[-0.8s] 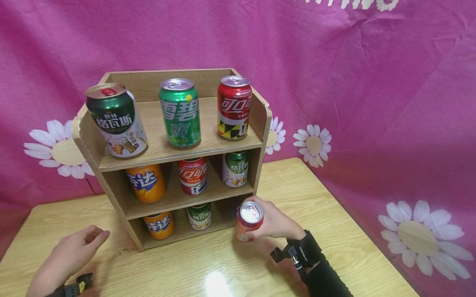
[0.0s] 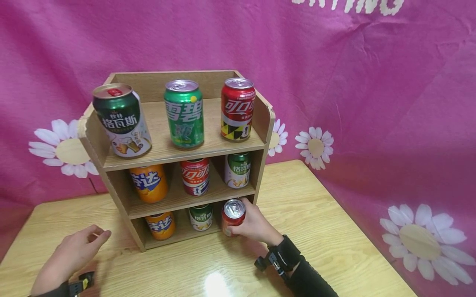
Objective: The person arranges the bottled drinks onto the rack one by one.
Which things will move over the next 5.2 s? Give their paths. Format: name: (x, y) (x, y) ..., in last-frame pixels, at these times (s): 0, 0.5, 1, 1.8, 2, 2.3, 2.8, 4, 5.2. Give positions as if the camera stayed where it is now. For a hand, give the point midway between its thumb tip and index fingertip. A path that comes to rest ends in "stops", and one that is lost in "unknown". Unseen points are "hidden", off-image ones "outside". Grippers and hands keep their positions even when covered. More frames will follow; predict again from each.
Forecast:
right hand: (233, 212) (232, 203) (231, 200) stops

